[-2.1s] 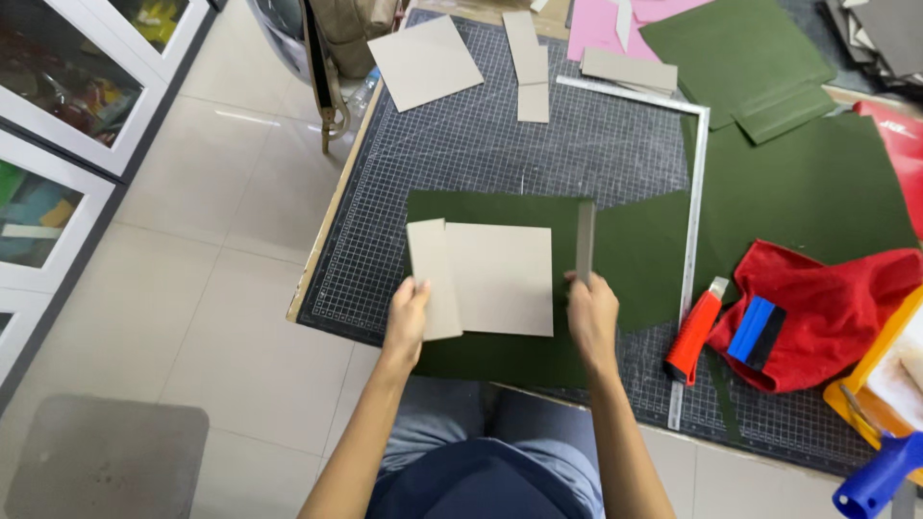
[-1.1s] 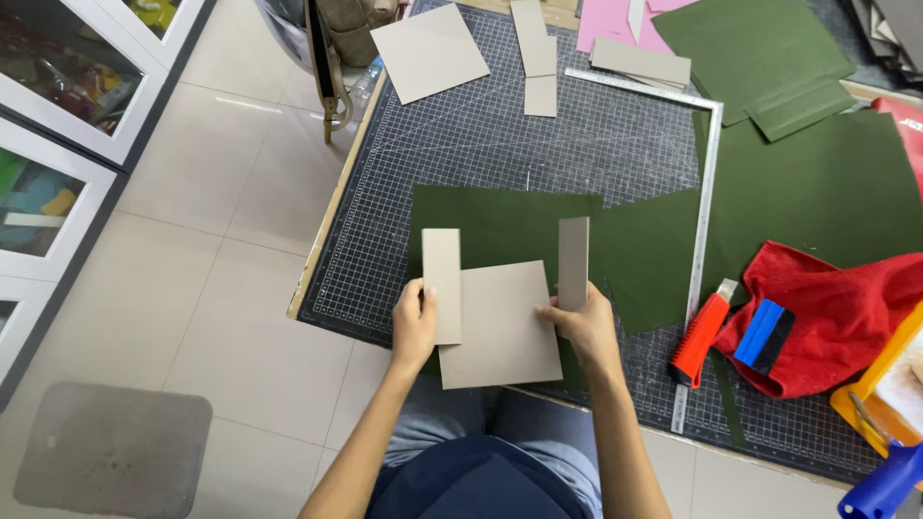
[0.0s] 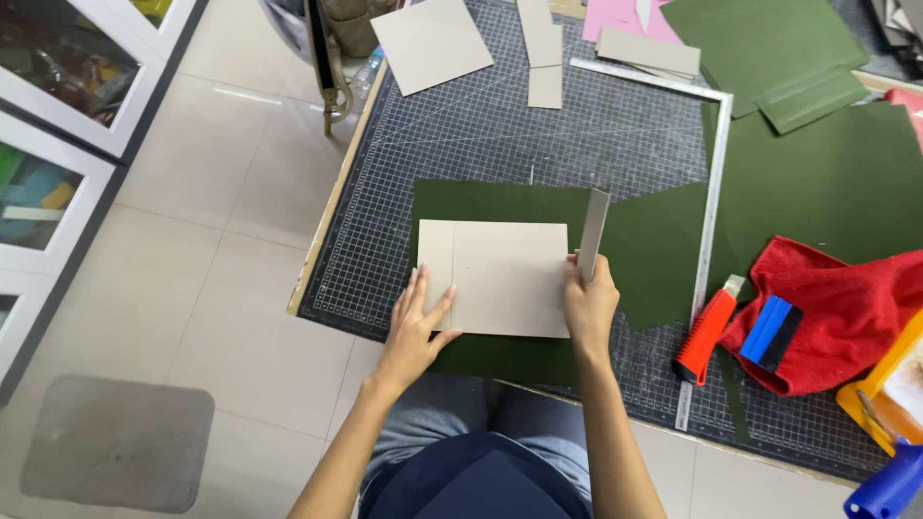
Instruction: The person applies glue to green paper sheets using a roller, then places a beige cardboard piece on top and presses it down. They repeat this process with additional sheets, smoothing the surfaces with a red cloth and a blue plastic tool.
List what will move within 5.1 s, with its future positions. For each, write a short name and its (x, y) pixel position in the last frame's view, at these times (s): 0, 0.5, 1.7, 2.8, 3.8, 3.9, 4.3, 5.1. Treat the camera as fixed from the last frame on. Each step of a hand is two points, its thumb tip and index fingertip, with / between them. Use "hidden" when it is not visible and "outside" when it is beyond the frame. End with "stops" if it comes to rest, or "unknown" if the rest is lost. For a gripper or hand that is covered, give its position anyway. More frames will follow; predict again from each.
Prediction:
narrow beige cardboard strip: (591, 238) (586, 273) (585, 277) (505, 363) (505, 353) stops
right hand: (574, 265)/(584, 254) (568, 284)/(611, 263) (562, 286)/(609, 268) (525, 391)/(504, 370) (537, 376)/(544, 346) (541, 376)/(553, 347) stops

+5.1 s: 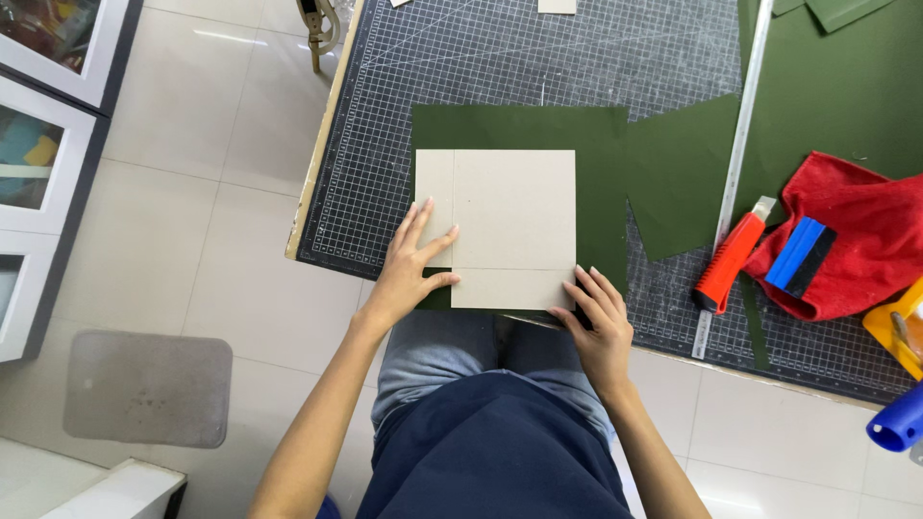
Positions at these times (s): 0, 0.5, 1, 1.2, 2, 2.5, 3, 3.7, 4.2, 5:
narrow beige cardboard strip: (513, 288) (513, 289) (513, 291) (512, 293) (513, 291) (513, 291) (540, 189) (502, 132) (517, 133) (597, 207)
right hand: (554, 310)/(567, 285) (552, 312)/(563, 285) (550, 313)/(555, 282) (549, 313)/(555, 282) (551, 312)/(553, 282) (529, 322)/(539, 278) (568, 206)/(553, 182) (493, 147)/(488, 111) (518, 133)/(506, 107) (571, 198)/(626, 175)

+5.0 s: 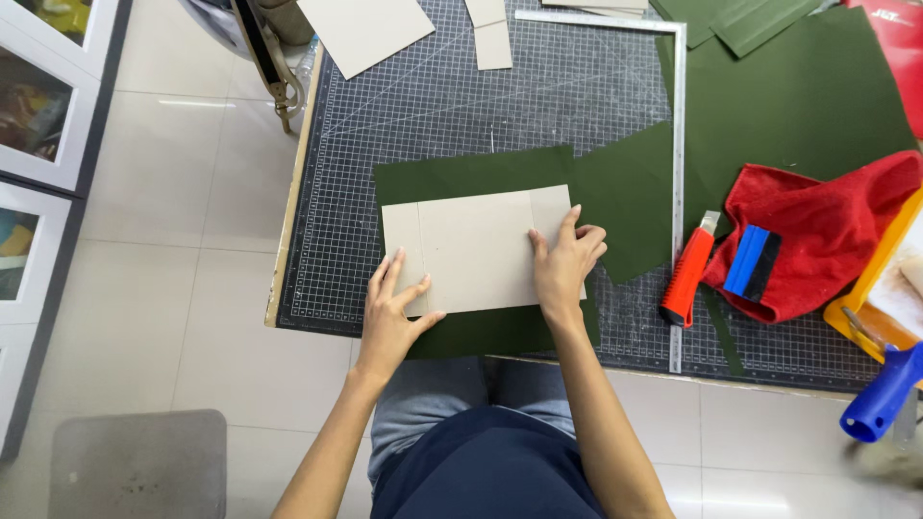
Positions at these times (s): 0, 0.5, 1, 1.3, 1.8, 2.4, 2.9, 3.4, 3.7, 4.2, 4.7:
glue roller with blue handle: (903, 366) (903, 366) outside outside outside outside outside outside outside (892, 378) (506, 320)
left hand: (440, 315)/(427, 282) (433, 312)/(418, 281) (803, 341)/(840, 318) (842, 349)/(853, 337) (839, 349)/(847, 340) (846, 352)/(852, 340) (843, 355)/(840, 346) (845, 368)/(834, 361) (848, 369)/(834, 360) (568, 340)/(575, 306) (541, 350)/(535, 303)
right hand: (532, 232)/(578, 205) (563, 227)/(586, 225) (849, 380)/outside outside outside outside outside outside outside (861, 438)/(839, 395) (525, 385)/(546, 319)

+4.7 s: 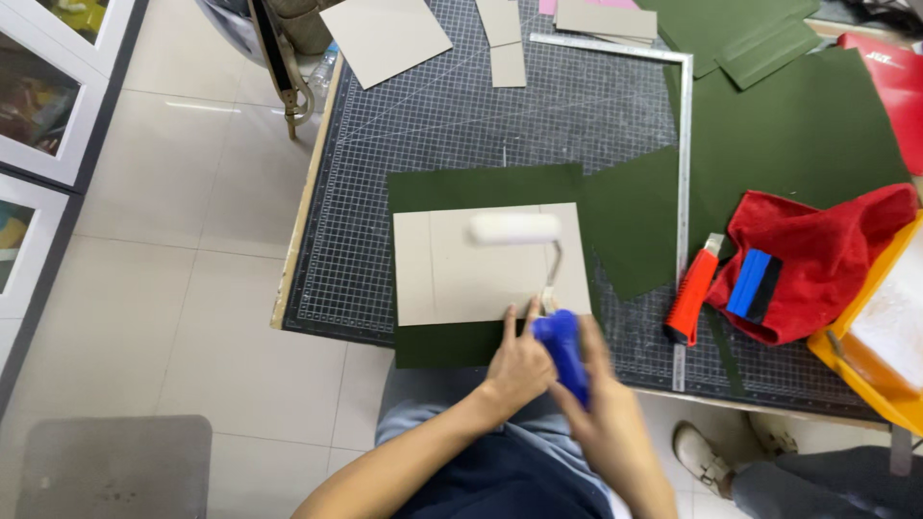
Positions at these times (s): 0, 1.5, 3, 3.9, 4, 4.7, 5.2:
glue roller with blue handle: (555, 324) (575, 268) (558, 278) (462, 295) (469, 355) (447, 334) (472, 374)
left hand: (562, 359)/(558, 312) (578, 379)/(561, 313) (463, 369)/(448, 322) (464, 387)/(448, 322) (458, 380)/(450, 324) (442, 361)/(446, 329) (370, 283)/(391, 267)
right hand: (556, 391)/(578, 327) (570, 328)/(577, 282) (558, 337)/(564, 289) (461, 368)/(468, 304) (454, 385)/(460, 315) (435, 375)/(441, 306) (469, 451)/(481, 388)

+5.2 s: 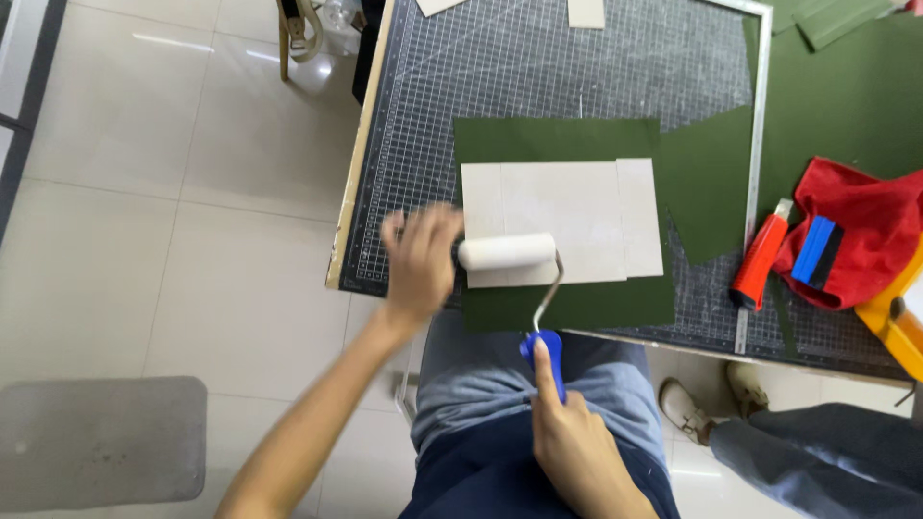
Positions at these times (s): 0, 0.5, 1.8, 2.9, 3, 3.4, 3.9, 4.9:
glue roller with blue handle: (541, 340) (545, 361) (534, 322) (552, 372) (585, 388) (655, 269) (571, 248) (606, 243)
left hand: (445, 246)/(468, 229) (500, 189)/(503, 206) (488, 195)/(497, 202) (491, 211)/(497, 218) (484, 214)/(495, 220) (483, 270)/(504, 255) (493, 298)/(507, 276) (495, 232)/(499, 233)
right hand: (541, 414)/(552, 354) (536, 413)/(545, 343) (543, 403)/(548, 322) (555, 445)/(557, 367) (594, 456)/(596, 375) (640, 335)/(664, 269) (564, 299)/(573, 251) (601, 292)/(610, 246)

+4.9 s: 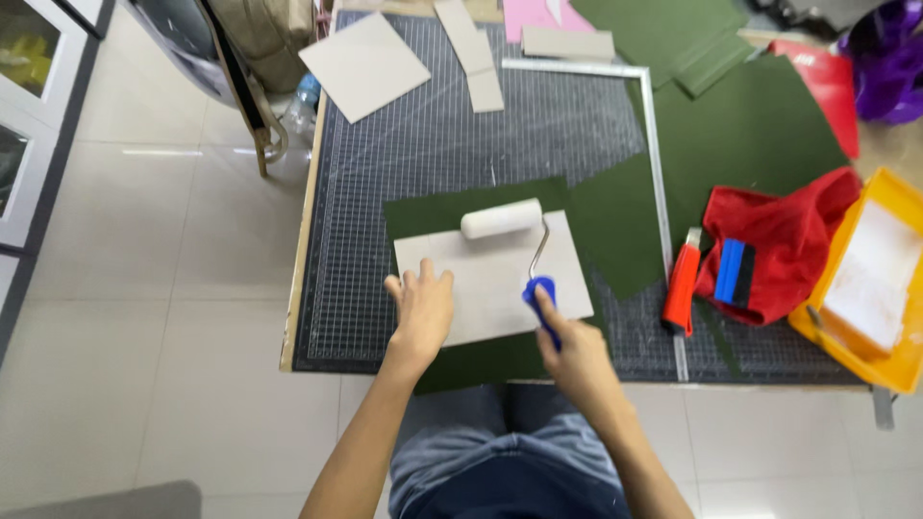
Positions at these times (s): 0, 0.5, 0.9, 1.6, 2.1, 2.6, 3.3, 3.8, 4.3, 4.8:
glue roller with blue handle: (538, 287) (595, 399) (579, 285) (605, 391) (580, 364) (560, 358) (559, 403) (878, 340) (844, 332) (844, 332)
left hand: (441, 288)/(446, 288) (437, 291)/(445, 288) (431, 297)/(443, 288) (545, 256)/(544, 256) (531, 243)/(535, 249) (530, 238)/(536, 243) (537, 235)/(548, 237) (516, 261)/(545, 251) (531, 309)/(542, 302) (530, 308)/(539, 295)
right hand: (541, 334)/(541, 290) (602, 451)/(605, 394) (582, 328)/(585, 284) (611, 447)/(613, 396) (586, 419)/(588, 370) (568, 418)/(572, 367) (572, 462)/(572, 407) (852, 353)/(891, 336) (599, 261)/(598, 248) (591, 245)/(586, 241)

